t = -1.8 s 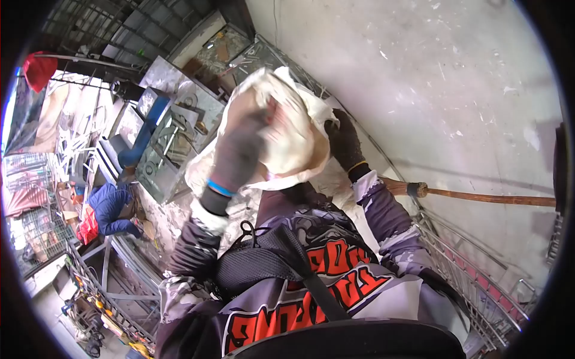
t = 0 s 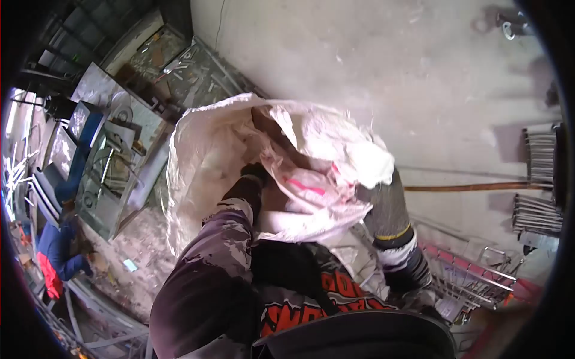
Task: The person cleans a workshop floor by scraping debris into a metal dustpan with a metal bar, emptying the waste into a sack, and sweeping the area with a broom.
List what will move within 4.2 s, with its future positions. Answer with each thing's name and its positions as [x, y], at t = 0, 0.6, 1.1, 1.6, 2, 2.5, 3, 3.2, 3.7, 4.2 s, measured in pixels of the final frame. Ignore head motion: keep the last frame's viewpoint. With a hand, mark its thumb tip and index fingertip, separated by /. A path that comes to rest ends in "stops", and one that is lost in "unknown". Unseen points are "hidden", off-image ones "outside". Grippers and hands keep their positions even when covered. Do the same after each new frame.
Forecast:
white sack with green print: [279, 171] [304, 182] [264, 173] [232, 94] [241, 182] [224, 105] [212, 49] [190, 43] [112, 47] [93, 24]
white sack with orange print: hidden hidden hidden [234, 191] [151, 194] hidden [23, 173] [52, 170] [54, 176] [18, 204]
left hand: [265, 174]/[265, 170] [262, 169]/[262, 168] [248, 161]/[246, 155] [147, 199]/[152, 197] unknown
right hand: [352, 186]/[358, 151] [373, 221]/[403, 165] [309, 150]/[311, 131] [278, 120]/[282, 93] [242, 124]/[249, 99] [293, 91]/[292, 76] [294, 54]/[296, 32] [277, 33]/[281, 11] [196, 1]/outside outside

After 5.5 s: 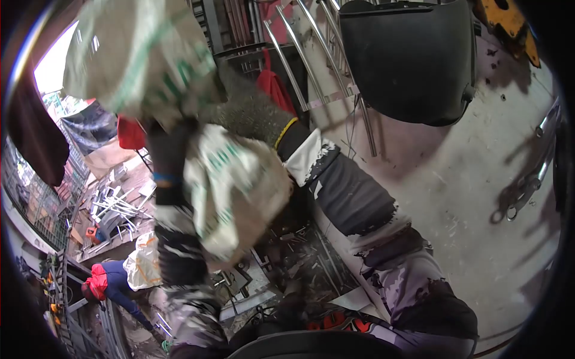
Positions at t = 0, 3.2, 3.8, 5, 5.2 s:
white sack with orange print: [144, 262] [271, 308] outside outside outside
left hand: [186, 118]/[175, 106] [196, 316]/[198, 311] outside outside outside
right hand: [206, 112]/[213, 75] [292, 313]/[293, 298] outside outside outside

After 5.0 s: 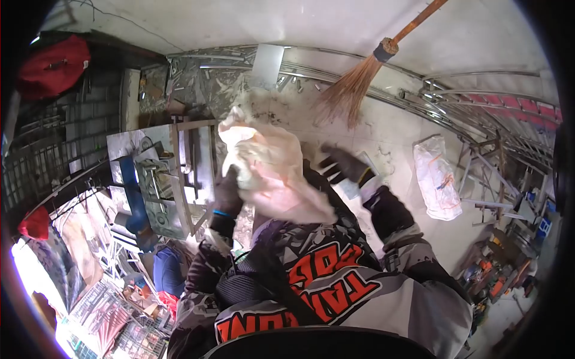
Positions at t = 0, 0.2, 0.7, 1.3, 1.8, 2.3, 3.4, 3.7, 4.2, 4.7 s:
white sack with orange print: [271, 169] [262, 159] [274, 175] [290, 171] [276, 165] [327, 163] [310, 125] [314, 92] [325, 75] [328, 101]
left hand: [236, 173]/[238, 165] [235, 180]/[230, 164] [244, 161]/[230, 133] [307, 195]/[310, 182] [224, 133]/[225, 119] [305, 194]/[307, 193] [276, 126]/[281, 125] [297, 100]/[290, 55] [305, 78]/[300, 73] [292, 96]/[281, 72]
right hand: [324, 151]/[321, 157] [320, 164]/[323, 155] [295, 164]/[287, 156] [352, 148]/[356, 138] [304, 187]/[298, 179] [385, 150]/[392, 140] [360, 109]/[362, 99] [347, 78]/[347, 73] [339, 94]/[367, 85] [372, 94]/[375, 92]

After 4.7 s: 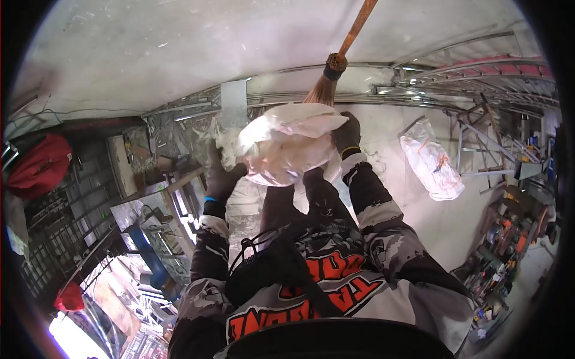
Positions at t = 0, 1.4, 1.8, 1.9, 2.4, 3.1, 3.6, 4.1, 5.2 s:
white sack with orange print: [287, 144] [252, 163] [258, 159] [264, 165] [223, 165] [232, 159] [229, 155] [234, 157] [309, 115]
stick broom with wooden handle: [346, 45] [346, 45] [346, 45] [346, 45] [346, 45] [346, 45] [346, 45] [412, 126] [433, 92]
left hand: [245, 163]/[229, 143] [235, 166]/[232, 156] [261, 183]/[258, 155] [259, 195]/[264, 168] [262, 164]/[263, 157] [218, 188]/[207, 166] [199, 182]/[193, 180] [204, 181]/[196, 172] [261, 143]/[253, 144]
right hand: [330, 122]/[333, 118] [303, 175]/[288, 156] [297, 154]/[295, 139] [302, 146]/[301, 134] [260, 164]/[258, 150] [276, 138]/[277, 127] [356, 24]/[381, 23] [427, 95]/[428, 101] [455, 72]/[456, 72]

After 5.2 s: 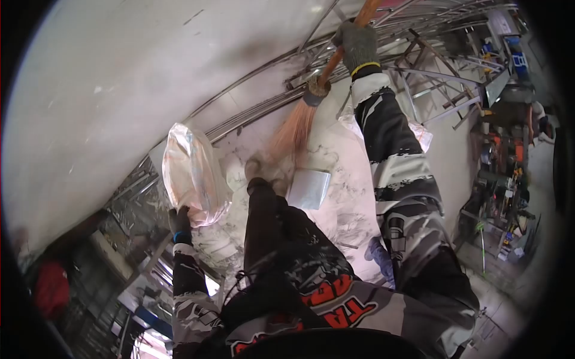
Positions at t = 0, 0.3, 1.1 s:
white sack with orange print: [194, 176] [197, 130] [242, 101]
stick broom with wooden handle: [331, 66] [295, 46] [259, 47]
left hand: [184, 208]/[180, 210] [183, 159]/[171, 166] [310, 204]/[302, 206]
right hand: [336, 33]/[337, 32] [292, 45]/[321, 30] [394, 198]/[392, 199]

